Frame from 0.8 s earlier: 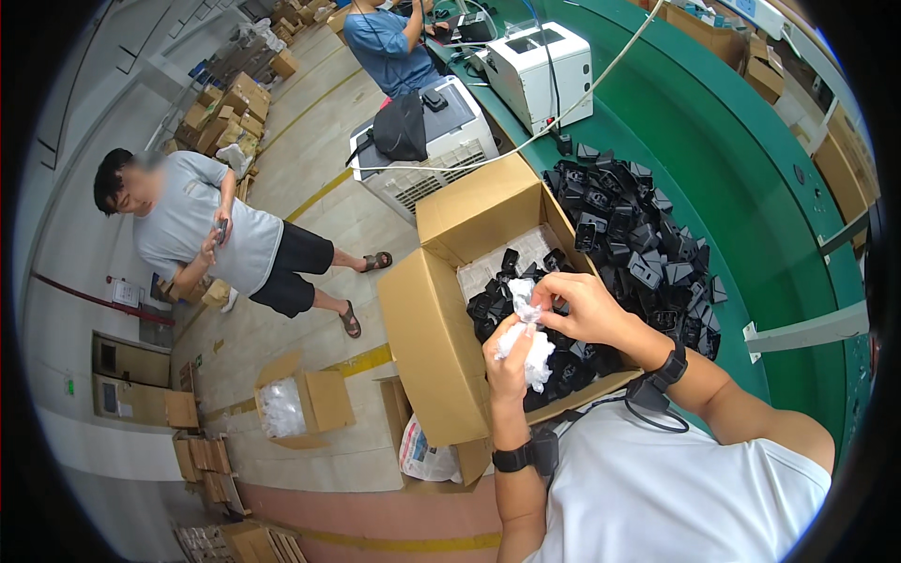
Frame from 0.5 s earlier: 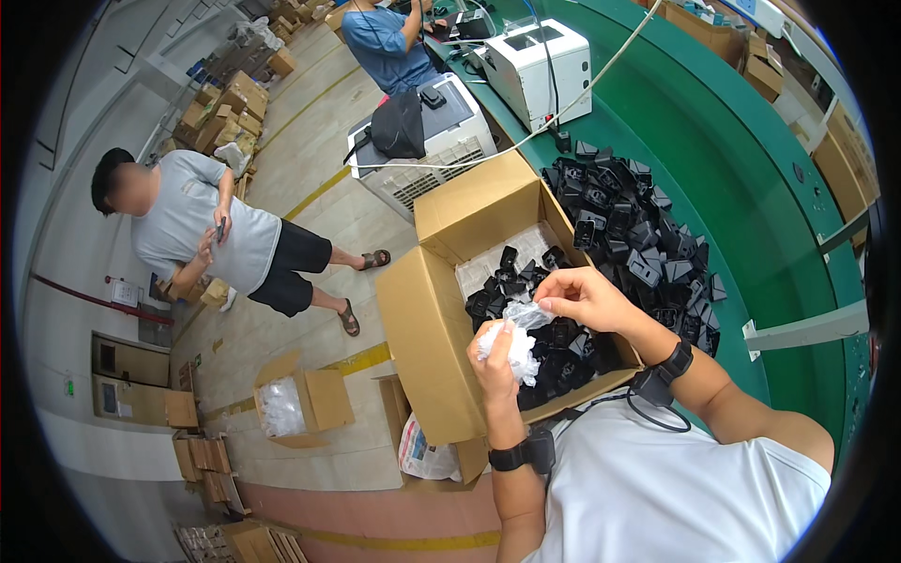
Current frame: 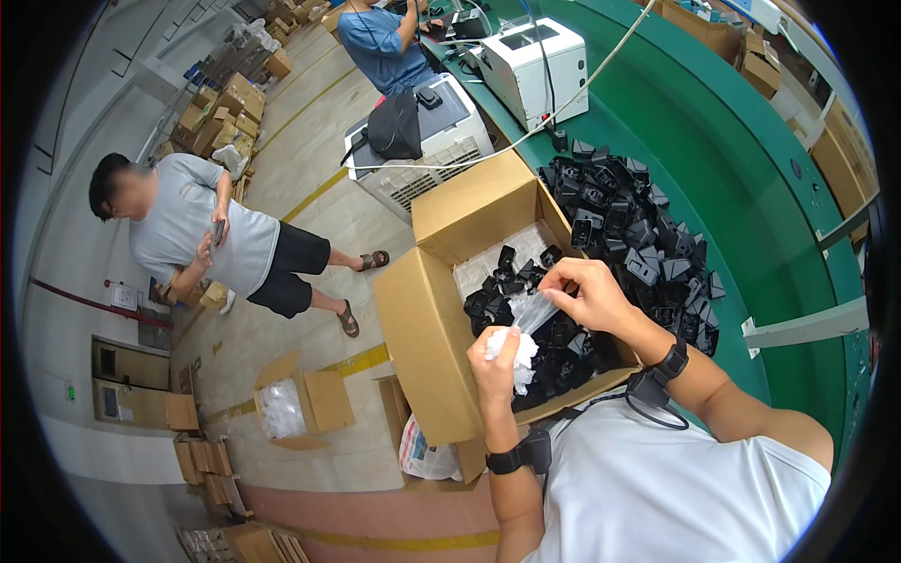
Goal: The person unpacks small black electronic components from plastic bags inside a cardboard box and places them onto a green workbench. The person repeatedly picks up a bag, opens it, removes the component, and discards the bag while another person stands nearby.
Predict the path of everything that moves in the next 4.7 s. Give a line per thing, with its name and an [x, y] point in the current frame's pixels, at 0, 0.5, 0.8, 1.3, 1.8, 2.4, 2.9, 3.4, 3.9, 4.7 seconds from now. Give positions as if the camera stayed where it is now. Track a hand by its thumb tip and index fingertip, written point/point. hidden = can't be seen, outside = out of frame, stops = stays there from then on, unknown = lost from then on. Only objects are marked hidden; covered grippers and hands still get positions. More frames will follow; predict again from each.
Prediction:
wad of crumpled white plastic bags: [515, 358] [536, 365] [552, 360] [521, 345] [529, 342] [523, 338] [525, 309] [514, 325] [519, 319] [515, 317]
small clear plastic bag: [531, 310] [528, 304] [531, 286] [518, 297] [519, 303] hidden hidden hidden hidden hidden
left hand: [514, 330]/[517, 334] [538, 343]/[535, 316] [562, 336]/[534, 297] [496, 321]/[507, 294] [517, 313]/[520, 303] [496, 312]/[508, 304] [512, 302]/[525, 295] [493, 315]/[509, 303] [504, 308]/[518, 298] [491, 309]/[510, 296]
right hand: [548, 295]/[549, 289] [541, 291]/[542, 284] [543, 299]/[542, 295] [537, 311]/[536, 322] [535, 344]/[541, 330] [544, 358]/[528, 333] [538, 316]/[543, 313] [557, 344]/[520, 332] [536, 329]/[537, 320] [549, 350]/[516, 331]

